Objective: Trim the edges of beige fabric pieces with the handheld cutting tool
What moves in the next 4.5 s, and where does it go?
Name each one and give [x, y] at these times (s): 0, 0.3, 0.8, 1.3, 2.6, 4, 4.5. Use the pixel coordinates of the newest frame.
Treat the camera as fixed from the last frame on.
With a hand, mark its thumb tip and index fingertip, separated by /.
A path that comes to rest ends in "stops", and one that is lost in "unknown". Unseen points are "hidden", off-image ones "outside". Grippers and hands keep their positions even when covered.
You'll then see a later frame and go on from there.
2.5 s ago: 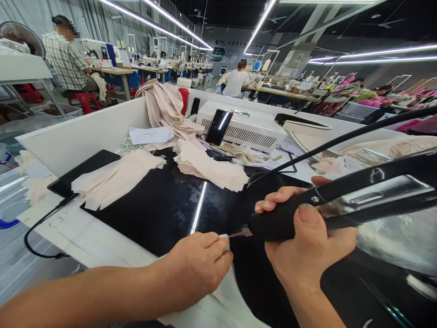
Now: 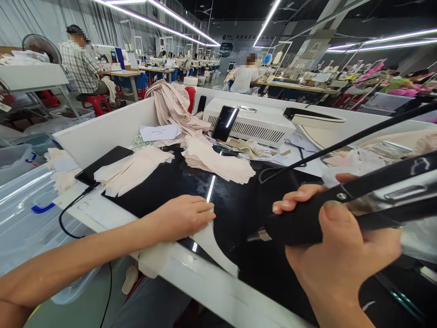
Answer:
black handheld cutting tool: [362, 206] [364, 229] [361, 232] [360, 229] [360, 227] [363, 234] [360, 230]
beige fabric piece: [192, 225] [184, 213] [184, 212] [184, 213] [185, 213] [180, 209] [183, 211]
right hand: [305, 186]/[334, 180] [316, 208]/[344, 194] [312, 214]/[330, 195] [304, 211]/[330, 195] [302, 209]/[331, 193] [314, 217]/[349, 199] [303, 205]/[335, 192]

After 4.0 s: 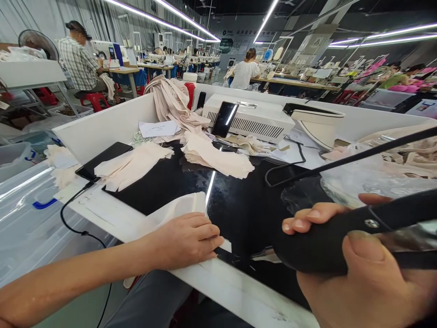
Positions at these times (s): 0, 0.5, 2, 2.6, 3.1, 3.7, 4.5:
black handheld cutting tool: [376, 233] [373, 229] [377, 232] [369, 232] [365, 228] [352, 215] [360, 222]
beige fabric piece: [182, 208] [185, 210] [187, 210] [189, 211] stops
left hand: [220, 250]/[218, 241] [224, 252]/[222, 246] [225, 247]/[227, 249] [223, 252]/[224, 249] [223, 249]/[219, 242] [221, 248]/[223, 246] [224, 249]/[225, 248]
right hand: [324, 216]/[360, 197] [313, 204]/[346, 190] [312, 209]/[344, 193] [308, 206]/[349, 196] [298, 210]/[342, 196] [298, 199]/[334, 186] [308, 199]/[347, 191]

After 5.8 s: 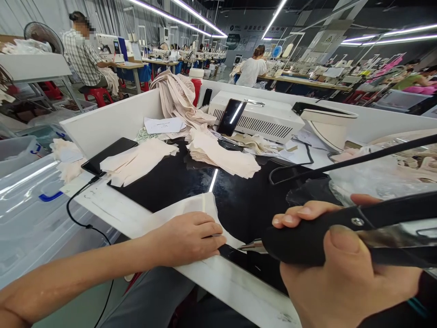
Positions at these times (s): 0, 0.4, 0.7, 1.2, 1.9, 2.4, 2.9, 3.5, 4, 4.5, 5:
black handheld cutting tool: [369, 233] [391, 208] [384, 183] [370, 184] [327, 176] [308, 180] [338, 178] [344, 182] [346, 193] [346, 192] [341, 194]
beige fabric piece: [193, 207] [211, 218] [206, 229] [194, 234] [185, 234] [185, 234] [189, 233] [192, 235] [195, 235] [197, 237] [197, 243]
left hand: [222, 244]/[220, 241] [207, 226]/[208, 224] [204, 229]/[196, 236] [225, 233]/[232, 223] [215, 235]/[215, 222] [212, 236]/[219, 223] [216, 233]/[214, 224] [221, 234]/[217, 225] [219, 237]/[220, 225] [219, 234]/[221, 227] [220, 234]/[214, 224]
right hand: [311, 203]/[352, 198] [315, 190]/[350, 188] [322, 173]/[332, 182] [318, 178]/[310, 182] [277, 174]/[279, 178] [258, 177]/[267, 176] [288, 175]/[284, 178] [281, 181]/[287, 179] [284, 187]/[302, 177] [281, 183]/[308, 176] [275, 185]/[308, 180]

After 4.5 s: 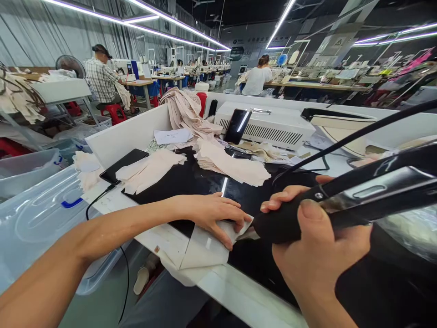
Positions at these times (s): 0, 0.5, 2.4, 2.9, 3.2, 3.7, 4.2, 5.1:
black handheld cutting tool: [352, 199] [347, 200] [360, 194] [319, 160] [313, 161] [328, 168] [355, 179] [341, 178]
left hand: [229, 244]/[231, 236] [230, 245]/[224, 233] [217, 219]/[226, 220] [216, 220]/[228, 221] [218, 220]/[227, 221] [219, 220]/[228, 222] [228, 226]/[231, 224] [224, 235]/[228, 235]
right hand: [285, 190]/[314, 182] [279, 192]/[315, 187] [297, 183]/[332, 176] [267, 159]/[280, 167] [268, 158]/[279, 167] [275, 167]/[288, 174] [290, 172]/[311, 172] [283, 174]/[295, 180]

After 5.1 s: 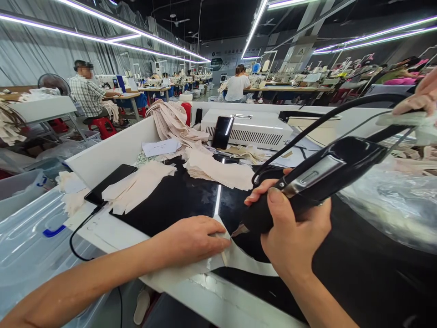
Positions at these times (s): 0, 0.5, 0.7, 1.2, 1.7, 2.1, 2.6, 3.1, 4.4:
black handheld cutting tool: [318, 180] [328, 186] [360, 206] [367, 222] [368, 218] [360, 212] [344, 199] [331, 194] [396, 189]
beige fabric piece: [206, 262] [207, 260] [217, 254] [196, 230] [194, 231] [197, 235] [197, 236] [199, 233] [214, 274]
left hand: [221, 246]/[225, 245] [219, 244]/[223, 243] [223, 245]/[227, 244] [232, 257]/[229, 258] [234, 267]/[232, 260] [237, 275]/[240, 265] [241, 276]/[246, 264] [245, 277]/[247, 259] [240, 233]/[225, 227]
right hand: [265, 181]/[279, 184] [270, 184]/[288, 183] [291, 194]/[326, 188] [295, 209]/[329, 202] [297, 204]/[333, 199] [290, 200]/[318, 196] [282, 195]/[305, 189] [280, 191]/[297, 186] [240, 238]/[223, 239]

